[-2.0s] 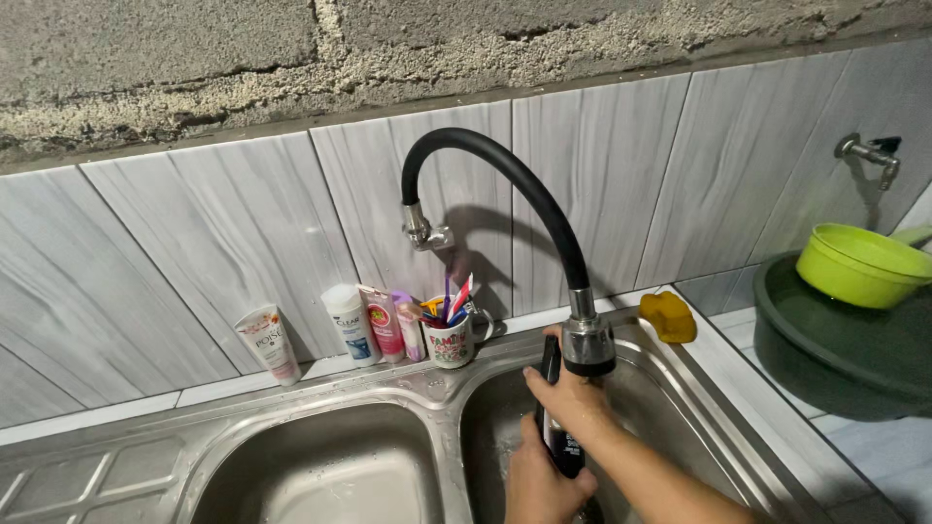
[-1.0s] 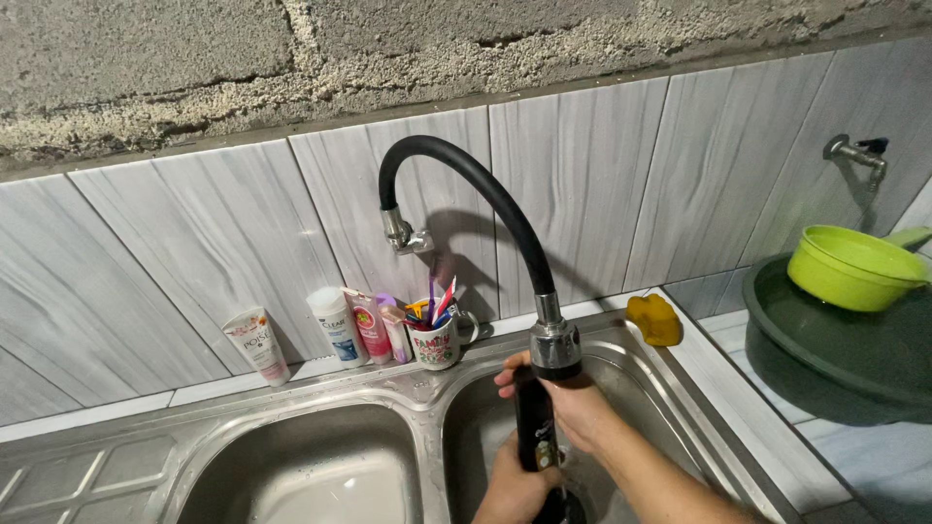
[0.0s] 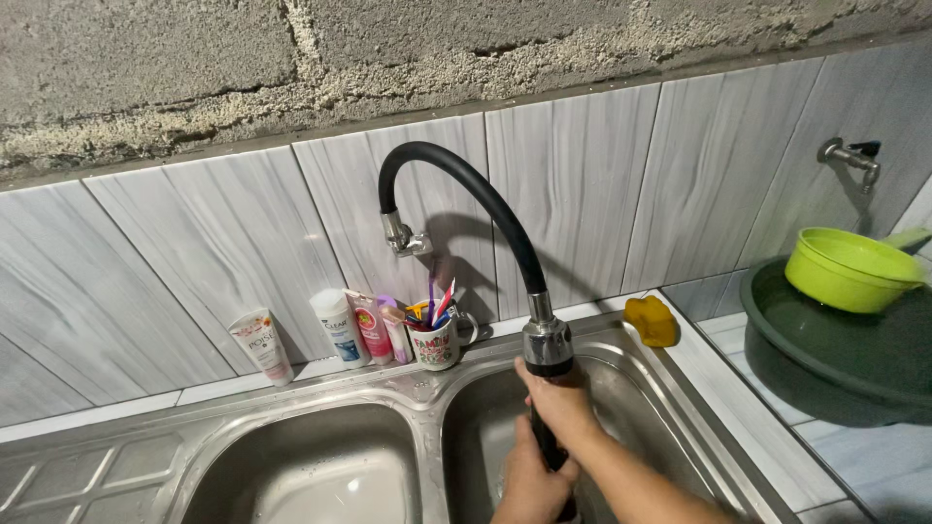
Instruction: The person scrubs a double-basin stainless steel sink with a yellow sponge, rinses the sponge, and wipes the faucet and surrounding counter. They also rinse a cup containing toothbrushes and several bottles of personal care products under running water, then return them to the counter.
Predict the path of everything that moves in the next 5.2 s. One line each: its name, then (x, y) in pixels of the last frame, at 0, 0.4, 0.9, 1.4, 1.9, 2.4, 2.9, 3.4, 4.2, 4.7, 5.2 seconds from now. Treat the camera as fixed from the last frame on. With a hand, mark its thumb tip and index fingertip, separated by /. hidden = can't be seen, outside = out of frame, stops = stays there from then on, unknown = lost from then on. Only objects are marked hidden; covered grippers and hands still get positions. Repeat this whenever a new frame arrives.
black shampoo bottle: (548, 440) (541, 436) (532, 431) (522, 418) (524, 413) (543, 436) (513, 419) (394, 380) (293, 337) (300, 335) (300, 335)
white and pink Poise tube: (262, 346) (262, 346) (262, 346) (262, 346) (262, 346) (262, 346) (262, 346) (262, 346) (262, 346) (263, 346) (366, 409)
left hand: (575, 461)/(540, 426) (570, 461)/(556, 465) (585, 459)/(560, 442) (549, 441)/(527, 416) (545, 449)/(514, 423) (553, 481)/(535, 442) (530, 436)/(505, 401) (422, 458)/(404, 437) (280, 407)/(248, 393) (265, 356)/(254, 354) (348, 398)/(346, 401)
right hand: (524, 370)/(534, 371) (517, 355)/(532, 344) (520, 354)/(501, 366) (547, 413)/(528, 427) (546, 425)/(530, 436) (528, 406)/(520, 382) (517, 423)/(495, 389) (388, 365)/(372, 336) (295, 318)/(270, 299) (396, 411)/(389, 401) (542, 386)/(525, 389)

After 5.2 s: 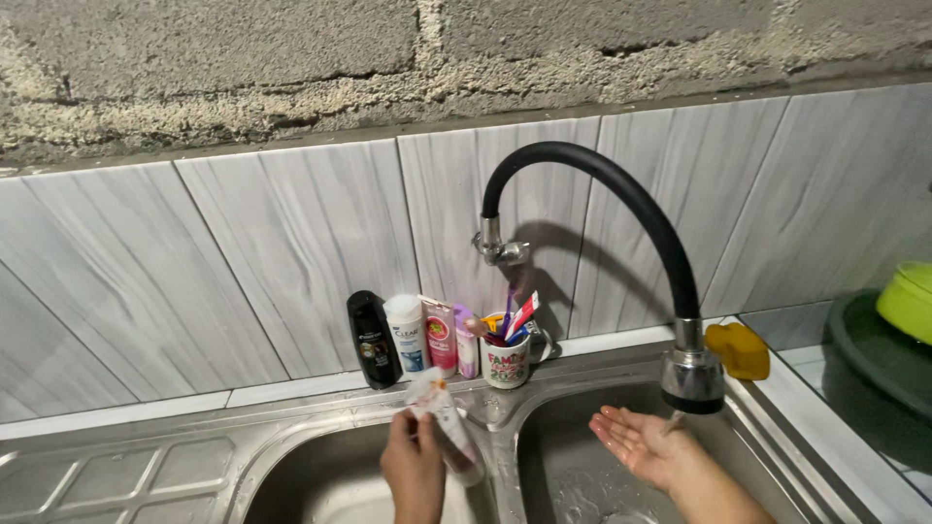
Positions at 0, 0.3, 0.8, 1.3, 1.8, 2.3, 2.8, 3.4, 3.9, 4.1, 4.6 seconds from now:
white and pink Poise tube: (446, 426) (600, 462) (646, 458) (644, 473) (652, 460) (656, 451) (632, 436) (637, 467) (638, 445) (651, 451) (598, 453)
left hand: (427, 414)/(421, 416) (586, 434)/(577, 437) (654, 446)/(636, 424) (709, 519)/(699, 512) (701, 489)/(686, 483) (708, 513)/(700, 496) (699, 498)/(685, 483) (628, 425)/(632, 421) (652, 430)/(635, 416) (662, 441)/(647, 426) (600, 450)/(588, 439)
right hand: (624, 410)/(603, 412) (616, 411)/(597, 411) (620, 405)/(631, 403) (615, 389)/(635, 405) (647, 401)/(666, 389) (652, 385)/(645, 392) (623, 403)/(616, 422) (638, 427)/(616, 415) (653, 453)/(631, 464) (649, 448)/(628, 453) (622, 445)/(609, 446)

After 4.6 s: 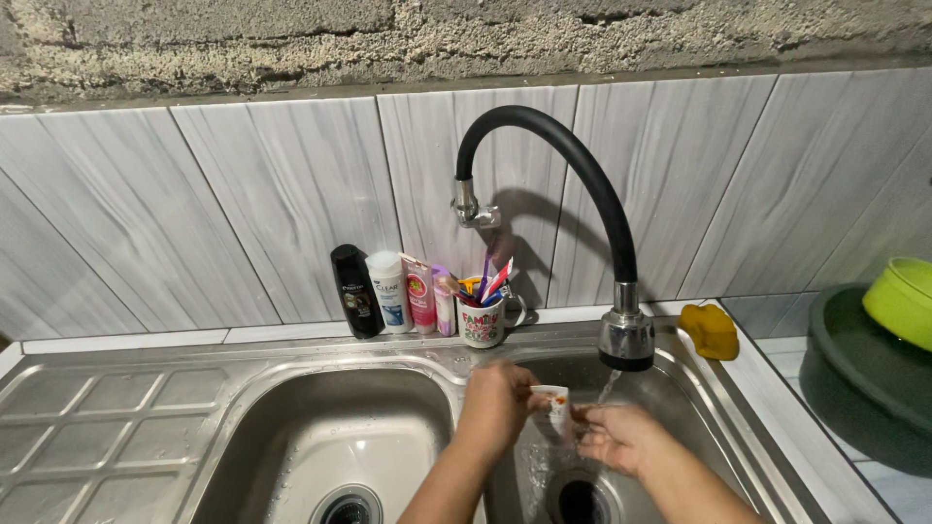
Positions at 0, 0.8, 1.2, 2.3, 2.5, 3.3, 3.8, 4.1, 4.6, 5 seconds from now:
white and pink Poise tube: (555, 413) (313, 303) (323, 300) (316, 294) stops
yellow sponge: (709, 330) (709, 330) (709, 330) (700, 320) (648, 351) (567, 425) (601, 421) (580, 412) (550, 398) (577, 404)
left hand: (545, 404)/(536, 394) (299, 289)/(303, 285) (307, 281)/(308, 275) (627, 395)/(633, 404) (557, 411)/(551, 430) (464, 461)/(448, 414) (469, 470)/(447, 420) (474, 469)/(447, 418) stops
right hand: (585, 411)/(573, 411) (549, 395)/(541, 392) (557, 402)/(545, 401) (687, 339)/(705, 316) (661, 370)/(658, 356) (575, 442)/(575, 432) (609, 434)/(615, 423) (504, 440)/(506, 420) (541, 406)/(562, 396) (582, 412)/(590, 403)

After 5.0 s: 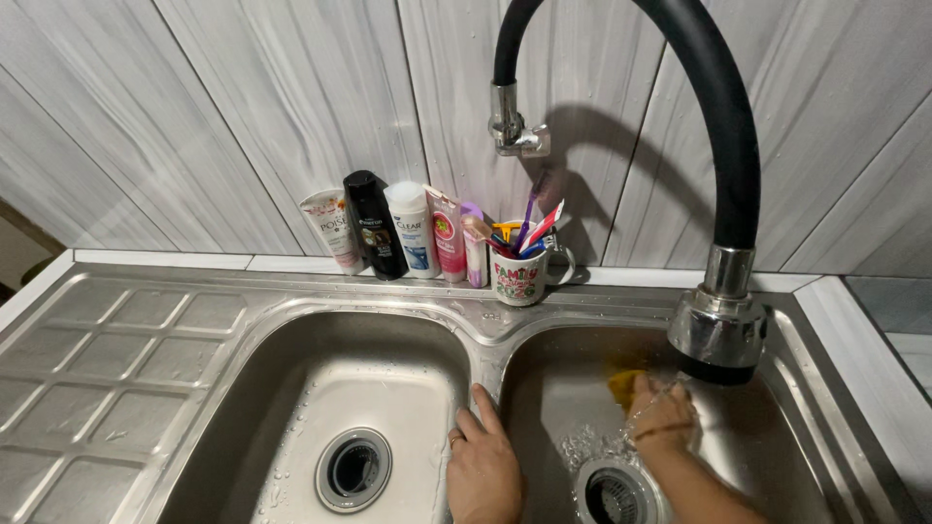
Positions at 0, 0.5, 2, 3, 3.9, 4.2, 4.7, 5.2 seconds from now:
yellow sponge: (628, 387) (568, 437) outside (633, 484) (677, 448) (655, 519) (607, 469) (565, 425)
right hand: (633, 396)/(644, 387) (583, 458)/(563, 424) outside (667, 501)/(623, 467) (695, 468)/(669, 428) outside/(667, 511) outside (584, 435)/(572, 413)

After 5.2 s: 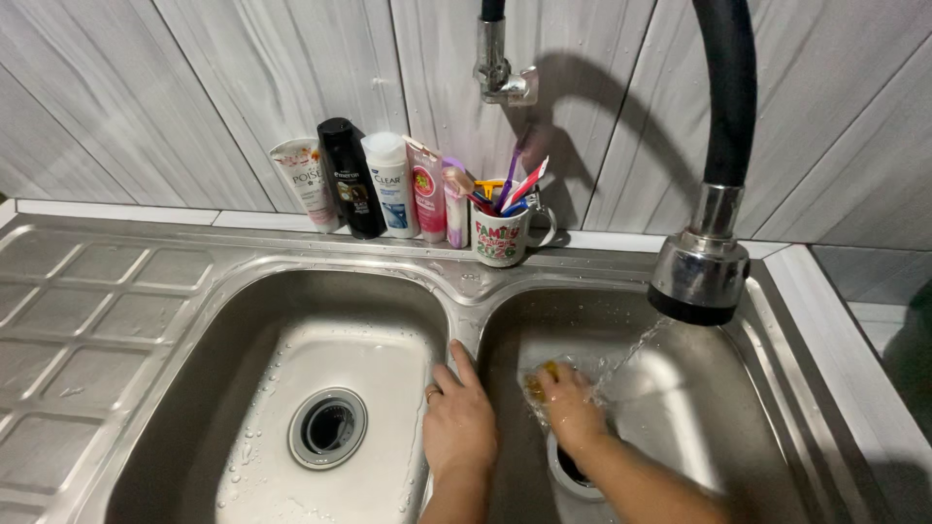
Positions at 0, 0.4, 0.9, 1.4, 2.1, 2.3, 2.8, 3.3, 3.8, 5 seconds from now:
yellow sponge: (542, 384) (650, 347) (599, 319) (499, 332) (514, 368) (595, 356) (583, 363) (570, 370) outside (576, 393)
right hand: (560, 396)/(549, 375) (635, 347)/(668, 348) (602, 324)/(620, 303) (496, 353)/(507, 326) (523, 386)/(513, 360) (607, 379)/(608, 354) (581, 516)/(591, 510) (583, 381)/(579, 363) outside/(581, 499) (573, 376)/(569, 368)

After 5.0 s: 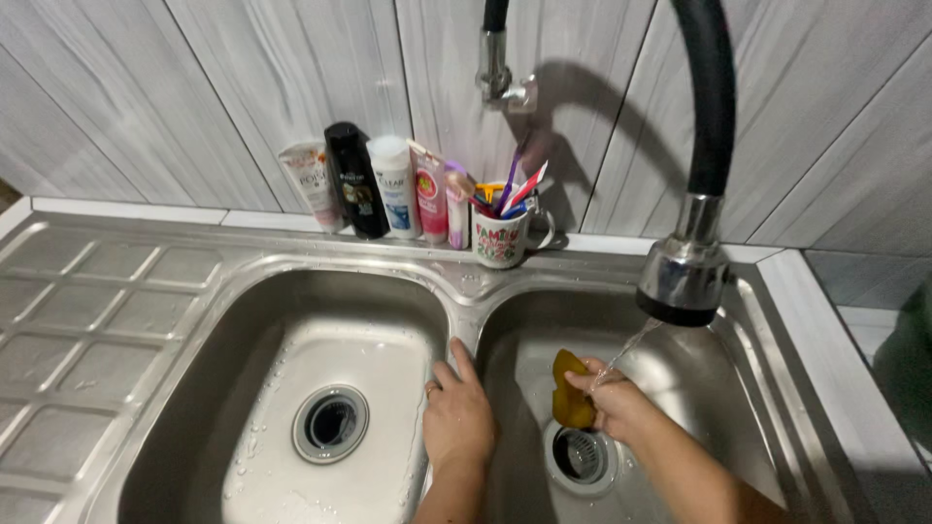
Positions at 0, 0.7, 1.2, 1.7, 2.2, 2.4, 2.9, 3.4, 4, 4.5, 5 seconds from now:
yellow sponge: (572, 390) (591, 349) (603, 367) (574, 364) (509, 365) (468, 359) (393, 361) (404, 348) (403, 335) (369, 324) (346, 315)
black flexible faucet with chrome head: (705, 32) (705, 32) outside outside outside outside (339, 9) stops
left hand: (467, 408)/(447, 342) (530, 215)/(522, 198) (712, 96)/(668, 147) (301, 13)/(320, 101) (289, 65)/(295, 117) (232, 103)/(271, 114) (210, 389)/(187, 321) (182, 387)/(187, 315) (174, 380)/(186, 310) stops
right hand: (569, 374)/(565, 366) (579, 319)/(575, 315) (586, 331)/(580, 320) (559, 344)/(554, 329) (498, 341)/(498, 333) (465, 330)/(458, 321) (407, 369)/(407, 352) (412, 341)/(426, 346) (402, 345)/(406, 321) (371, 341)/(382, 321) (354, 326)/(351, 309)

